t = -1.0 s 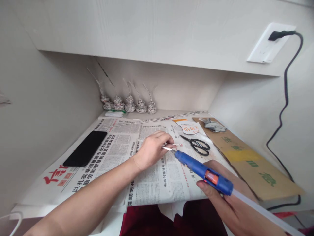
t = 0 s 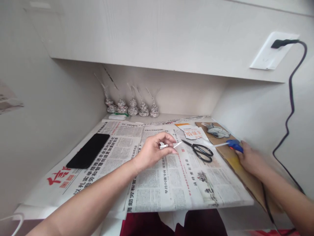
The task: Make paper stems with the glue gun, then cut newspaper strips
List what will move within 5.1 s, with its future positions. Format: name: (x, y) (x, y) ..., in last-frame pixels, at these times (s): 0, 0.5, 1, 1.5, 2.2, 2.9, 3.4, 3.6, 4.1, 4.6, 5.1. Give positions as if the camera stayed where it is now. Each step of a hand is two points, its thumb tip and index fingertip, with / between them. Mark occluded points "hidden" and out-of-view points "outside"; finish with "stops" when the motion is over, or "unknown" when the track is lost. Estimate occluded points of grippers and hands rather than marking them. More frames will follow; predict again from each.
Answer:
blue hot glue gun: (234, 145) (229, 140) stops
thicker rolled paper tube: (162, 147) (161, 146) (166, 143) (170, 143) (171, 145) (172, 146) (173, 146) (173, 146) (173, 146) (174, 146) (152, 145)
thin rolled paper stick: (177, 144) (177, 144) (195, 142) (196, 141) (195, 143) (193, 143) (194, 143) (194, 143) (194, 145) (192, 144) (190, 143)
left hand: (178, 152)/(174, 143) (177, 150)/(171, 132) (176, 147)/(177, 145) (176, 148)/(181, 150) (175, 148)/(182, 152) (176, 149)/(180, 154) (177, 150)/(179, 154) (177, 150)/(178, 154) (176, 148)/(176, 154) (174, 148)/(173, 152) (173, 147)/(172, 150)
right hand: (233, 146)/(233, 144) (187, 146)/(183, 142) (197, 140)/(194, 140) (194, 143)/(194, 139) (194, 145)/(194, 140) (190, 146)/(189, 141) (186, 147)/(186, 145) (185, 146)/(185, 146) (184, 146)/(184, 146) (181, 144)/(183, 147) (185, 148)/(189, 138)

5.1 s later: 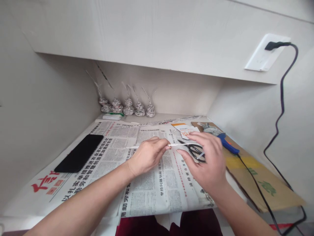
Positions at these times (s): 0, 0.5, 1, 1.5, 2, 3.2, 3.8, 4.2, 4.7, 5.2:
thicker rolled paper tube: (147, 146) (148, 148) (147, 148) (147, 150) (147, 151) (146, 153) stops
thin rolled paper stick: (185, 144) (178, 150) (182, 151) (182, 150) (182, 153) (181, 152) (181, 155) (181, 151) (178, 144) (181, 144)
right hand: (180, 149)/(185, 139) (178, 150)/(177, 152) (176, 151)/(176, 154) (180, 150)/(179, 152) (178, 153)/(176, 157) (178, 152)/(177, 154) (177, 154)/(175, 158) (178, 151)/(176, 154) (175, 151)/(174, 150) (172, 147)/(173, 149)

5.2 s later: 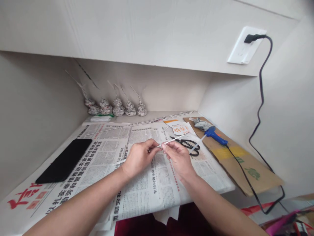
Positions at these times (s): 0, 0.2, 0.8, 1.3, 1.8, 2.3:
right hand: (163, 145)/(164, 146) (163, 145)/(166, 147) (165, 144)/(166, 145) (167, 144)/(167, 146) (168, 144)/(171, 147) (190, 143)/(189, 140)

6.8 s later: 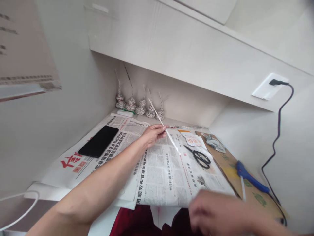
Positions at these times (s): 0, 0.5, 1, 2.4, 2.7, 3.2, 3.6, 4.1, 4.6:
thicker rolled paper tube: (173, 142) (171, 146) (167, 150) (170, 149) (172, 150) (169, 149) (169, 148) (166, 144) (168, 142)
thin rolled paper stick: (156, 113) (163, 113) (158, 121) (161, 119) (162, 118) (160, 119) (157, 117) (157, 116) (151, 120)
left hand: (168, 128)/(168, 127) (169, 127)/(170, 130) (167, 130)/(165, 133) (167, 132)/(164, 134) (168, 133)/(165, 134) (166, 132)/(162, 134) (166, 132)/(162, 134) (165, 130)/(160, 132) (162, 132)/(158, 133)
right hand: (192, 200)/(194, 212) (167, 136)/(163, 140) (163, 140)/(164, 143) (165, 138)/(166, 147) (166, 138)/(167, 147) (165, 140)/(167, 149) (165, 140)/(167, 149) (170, 135)/(170, 142) (178, 137)/(177, 137)

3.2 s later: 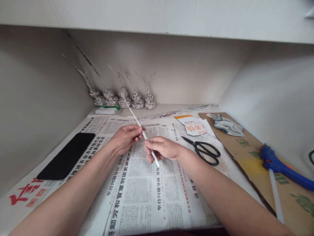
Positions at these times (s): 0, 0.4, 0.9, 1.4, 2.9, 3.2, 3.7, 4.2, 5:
thicker rolled paper tube: (152, 152) (153, 150) (149, 146) (154, 139) (155, 151) stops
thin rolled paper stick: (132, 112) (127, 110) (128, 109) (124, 115) hidden hidden hidden hidden hidden
short rolled paper scrap: hidden hidden hidden hidden (150, 136) (148, 131) (147, 129) (147, 131) (149, 128)
left hand: (145, 129)/(143, 131) (145, 129)/(143, 131) (143, 126)/(141, 129) (143, 128)/(141, 129) (151, 132)/(150, 133) (150, 131)/(148, 131) (150, 130)/(148, 128) (150, 131)/(147, 130) (146, 131)/(146, 133)
right hand: (143, 141)/(149, 152) (143, 141)/(150, 153) (156, 129)/(159, 138) (172, 127)/(170, 128) (150, 135)/(150, 138) (150, 136)/(150, 134) (152, 133)/(152, 130) (152, 132)/(153, 131) (152, 125)/(153, 131)

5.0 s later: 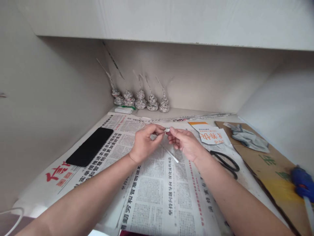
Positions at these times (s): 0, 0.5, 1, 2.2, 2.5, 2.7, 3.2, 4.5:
short rolled paper scrap: (166, 130) (170, 130) (170, 130) (167, 139) (166, 139) (166, 139) (168, 139) (172, 136)
left hand: (163, 133)/(163, 135) (164, 135)/(165, 135) (167, 134)/(165, 131) (169, 139)/(168, 137) (173, 146)/(168, 141) (169, 141)/(166, 141) (168, 143)/(168, 139) (165, 143)/(171, 128)
right hand: (170, 129)/(169, 135) (169, 134)/(170, 136) (169, 134)/(172, 136) (169, 142)/(171, 144) (168, 144)/(170, 145) (170, 144)/(172, 145) (175, 142)/(177, 143) (177, 137)/(177, 138)

